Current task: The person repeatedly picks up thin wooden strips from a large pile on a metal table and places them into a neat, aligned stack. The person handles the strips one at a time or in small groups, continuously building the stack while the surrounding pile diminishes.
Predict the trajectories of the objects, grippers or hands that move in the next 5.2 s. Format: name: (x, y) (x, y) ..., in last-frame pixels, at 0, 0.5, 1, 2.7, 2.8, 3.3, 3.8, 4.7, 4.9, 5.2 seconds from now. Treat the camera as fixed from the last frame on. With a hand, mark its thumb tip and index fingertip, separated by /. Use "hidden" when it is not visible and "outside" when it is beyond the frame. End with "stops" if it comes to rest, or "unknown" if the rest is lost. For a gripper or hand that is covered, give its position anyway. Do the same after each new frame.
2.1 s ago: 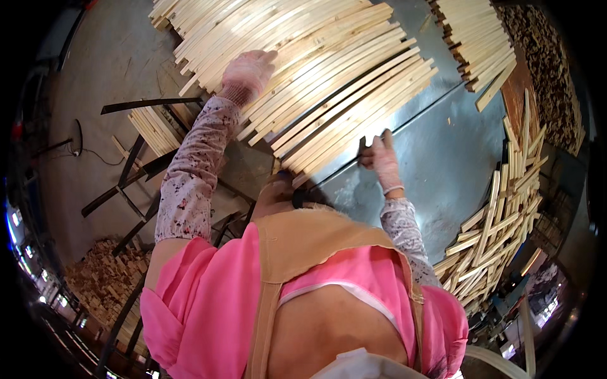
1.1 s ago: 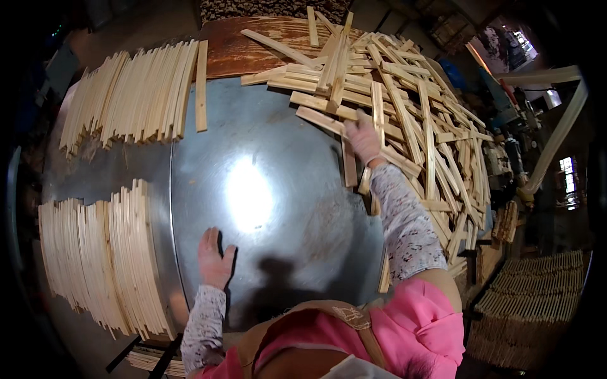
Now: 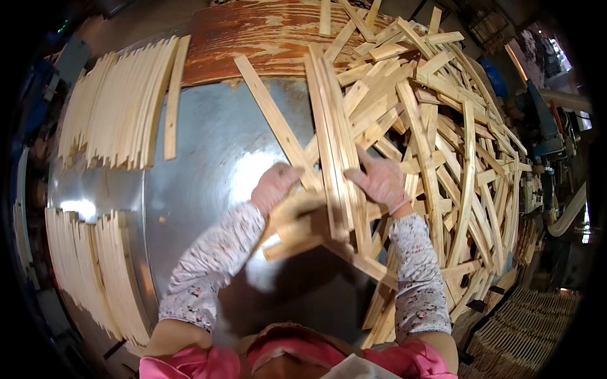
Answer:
flat pale wooden strip: (277, 121) (243, 249) (144, 295) hidden hidden hidden hidden hidden hidden hidden
bunch of curved wooden strips: (334, 142) (297, 262) stops
bunch of pale wooden strips: hidden hidden hidden hidden hidden (460, 270) (458, 256) (401, 263) (400, 271) (378, 299)
thin pale wooden strip: hidden hidden hidden (460, 302) (460, 302) (460, 302) (511, 287) (471, 211) (420, 225) (379, 275)
left hand: (299, 176)/(292, 177) (254, 270)/(258, 261) (143, 306)/(147, 292) (331, 246)/(326, 217) (322, 252)/(319, 227) (441, 281)/(449, 262) (443, 286)/(432, 269) (402, 290)/(394, 261) (398, 283)/(395, 269) (364, 307)/(382, 288)
right hand: (344, 173)/(357, 147) (320, 272)/(331, 248) (165, 295)/(172, 282) (434, 326)/(431, 326) (438, 320)/(433, 320) (472, 291)/(480, 281) (486, 306)/(500, 297) (469, 256)/(474, 228) (413, 271)/(407, 256) (430, 230)/(431, 210)

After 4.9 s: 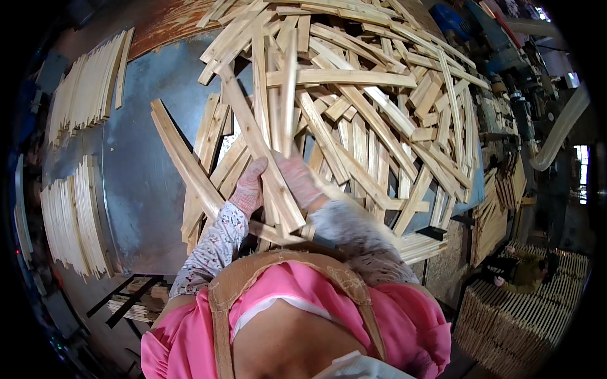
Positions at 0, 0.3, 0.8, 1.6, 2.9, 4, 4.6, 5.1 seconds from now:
bunch of curved wooden strips: (185, 158) (185, 158) (185, 158) (185, 158) (147, 193) (116, 205) (104, 228) hidden
bunch of pale wooden strips: (258, 147) (230, 170) (237, 179) (116, 171) (102, 220) hidden hidden hidden
thin pale wooden strip: (288, 109) (247, 158) hidden hidden hidden hidden hidden hidden
narrow wooden strip: (341, 77) (341, 77) (257, 161) hidden hidden hidden hidden hidden
pair of wooden strips: hidden hidden hidden (224, 172) (224, 172) (224, 172) (224, 172) (199, 161)
bunch of yellowish wooden strips: hidden hidden hidden hidden (252, 181) (252, 181) (251, 183) (239, 178)
left hand: (258, 161)/(271, 156) (216, 178)/(248, 169) (223, 189)/(262, 180) (136, 223)/(113, 205) (158, 219)/(164, 213) (139, 244)/(127, 238) (167, 227)/(149, 207) (186, 220)/(173, 199)
right hand: (279, 151)/(281, 142) (303, 114)/(302, 95) (261, 148)/(264, 135) (344, 168)/(362, 150) (160, 208)/(160, 204) (180, 221)/(188, 203) (249, 166)/(250, 168) (225, 168)/(236, 166)

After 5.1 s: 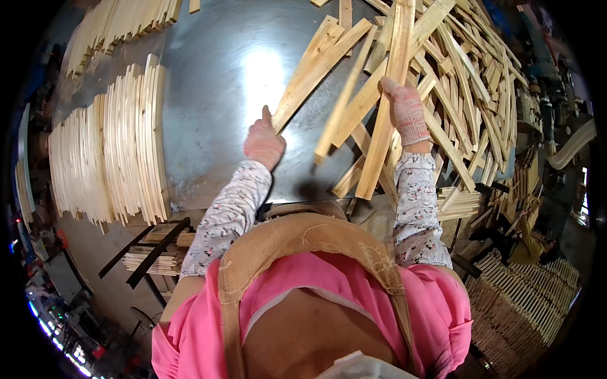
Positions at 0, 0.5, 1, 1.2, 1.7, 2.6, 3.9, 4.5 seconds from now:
pair of wooden strips: (318, 74) (216, 124) (171, 135) (169, 138) (169, 138) hidden hidden hidden
bunch of yellowish wooden strips: (391, 95) (248, 122) (192, 134) (192, 148) (193, 137) (183, 134) hidden hidden
flat knotty wooden strip: hidden hidden (297, 90) (297, 90) (297, 90) (323, 89) (391, 117) (298, 124)
small bundle of wooden strips: hidden hidden hidden hidden hidden hidden (442, 145) (433, 75)
left hand: (281, 138)/(265, 114) (212, 168)/(223, 160) (190, 194)/(176, 183) (182, 196)/(166, 184) (187, 186)/(165, 168) (191, 188)/(164, 166) (353, 158)/(349, 138) (288, 142)/(299, 136)
right hand: (382, 82)/(381, 84) (241, 108)/(252, 103) (186, 144)/(192, 137) (188, 142)/(187, 140) (189, 141)/(197, 130) (294, 104)/(314, 97) (440, 152)/(446, 137) (438, 105)/(452, 81)

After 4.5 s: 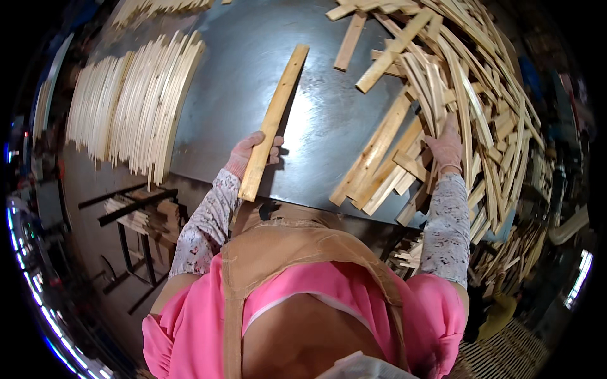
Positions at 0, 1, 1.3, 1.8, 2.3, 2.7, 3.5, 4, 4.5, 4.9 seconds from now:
flat knotty wooden strip: (272, 118) (228, 110) (209, 105) (192, 106) hidden hidden hidden hidden hidden hidden
small bundle of wooden strips: (432, 104) (238, 110) (223, 114) (200, 107) hidden hidden hidden hidden hidden hidden
yellowish wooden strip: (394, 50) (394, 50) (394, 50) (394, 50) (345, 63) (237, 78) (194, 105) hidden hidden hidden
pinkish wooden strip: (350, 40) (350, 40) (350, 40) (350, 40) (350, 40) (357, 38) (212, 82) (211, 110) hidden hidden
pair of tan wooden strips: hidden hidden hidden (390, 136) (390, 136) (390, 136) (384, 143) (270, 106) (207, 102) (202, 108)
left hand: (260, 133)/(275, 132) (218, 130)/(223, 132) (205, 144)/(200, 135) (197, 165)/(180, 144) (306, 94)/(302, 90) (207, 128)/(196, 116) (199, 144)/(191, 127) (257, 131)/(254, 128) (204, 148)/(182, 126) (199, 147)/(188, 134)
right hand: (432, 137)/(453, 115) (232, 96)/(245, 90) (216, 99)/(233, 89) (223, 99)/(237, 87) (313, 104)/(321, 95) (335, 53)/(360, 47) (382, 128)/(400, 130) (275, 92)/(280, 93) (211, 104)/(221, 93) (207, 46)/(214, 36)

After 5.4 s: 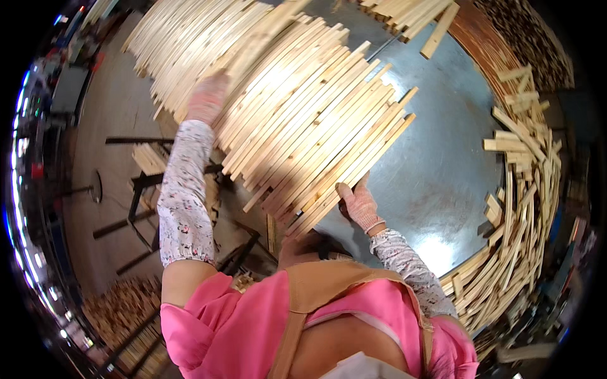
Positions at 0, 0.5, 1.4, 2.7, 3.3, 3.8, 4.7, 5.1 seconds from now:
loose bunch of wooden strips: hidden hidden (528, 159) (485, 203) (463, 225) (455, 218) (374, 171) (387, 177)
left hand: (231, 83)/(234, 74) (223, 91)/(216, 80) (472, 148)/(470, 125) (445, 242)/(450, 212) (362, 181)/(363, 156) (441, 211)/(435, 196) (350, 214)/(358, 192) (427, 225)/(428, 207)
right hand: (340, 186)/(371, 174) (335, 189)/(361, 180) (531, 229)/(532, 229) (475, 246)/(480, 228) (487, 267)/(490, 256) (450, 236)/(454, 228) (462, 207)/(468, 201) (487, 219)/(494, 206)

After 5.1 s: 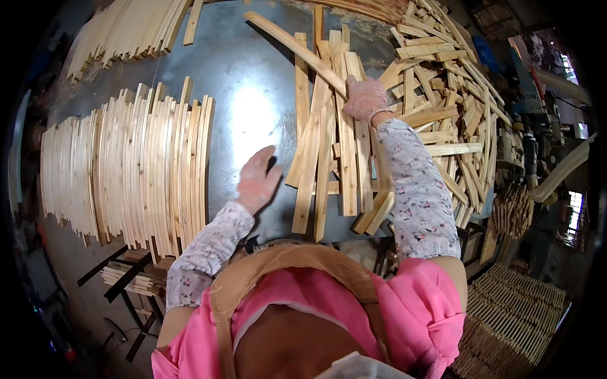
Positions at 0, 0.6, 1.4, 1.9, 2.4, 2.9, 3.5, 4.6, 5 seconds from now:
long curved wooden strip: (302, 52) (377, 31) hidden hidden hidden hidden hidden hidden hidden
pale wooden strip: (308, 128) (308, 125) (228, 147) (211, 163) hidden hidden hidden hidden hidden
slender wooden strip: hidden (320, 164) (278, 139) (222, 156) (215, 159) hidden hidden hidden hidden
tan wooden strip: hidden hidden (323, 165) (319, 155) (225, 171) (225, 171) hidden hidden hidden
thin wooden strip: hidden hidden hidden hidden (320, 113) (241, 149) (226, 159) hidden hidden
broad wooden strip: hidden hidden hidden hidden hidden (342, 133) (322, 150) (214, 148) (185, 160)
straight wooden strip: (302, 81) (302, 81) (302, 81) (302, 81) (302, 81) (302, 81) (302, 81) (302, 102) (231, 150)
left hand: (277, 166)/(269, 150) (315, 189)/(292, 157) (231, 199)/(220, 187) (221, 222)/(211, 200) (214, 218)/(208, 202) (231, 232)/(227, 210) (297, 192)/(297, 181) (219, 177)/(229, 174) (204, 180)/(215, 177)
right hand: (352, 102)/(353, 85) (391, 50)/(400, 48) (277, 165)/(284, 140) (320, 200)/(336, 182) (288, 151)/(305, 130) (241, 205)/(244, 183) (331, 172)/(339, 160) (295, 135)/(306, 123) (240, 178)/(238, 166)

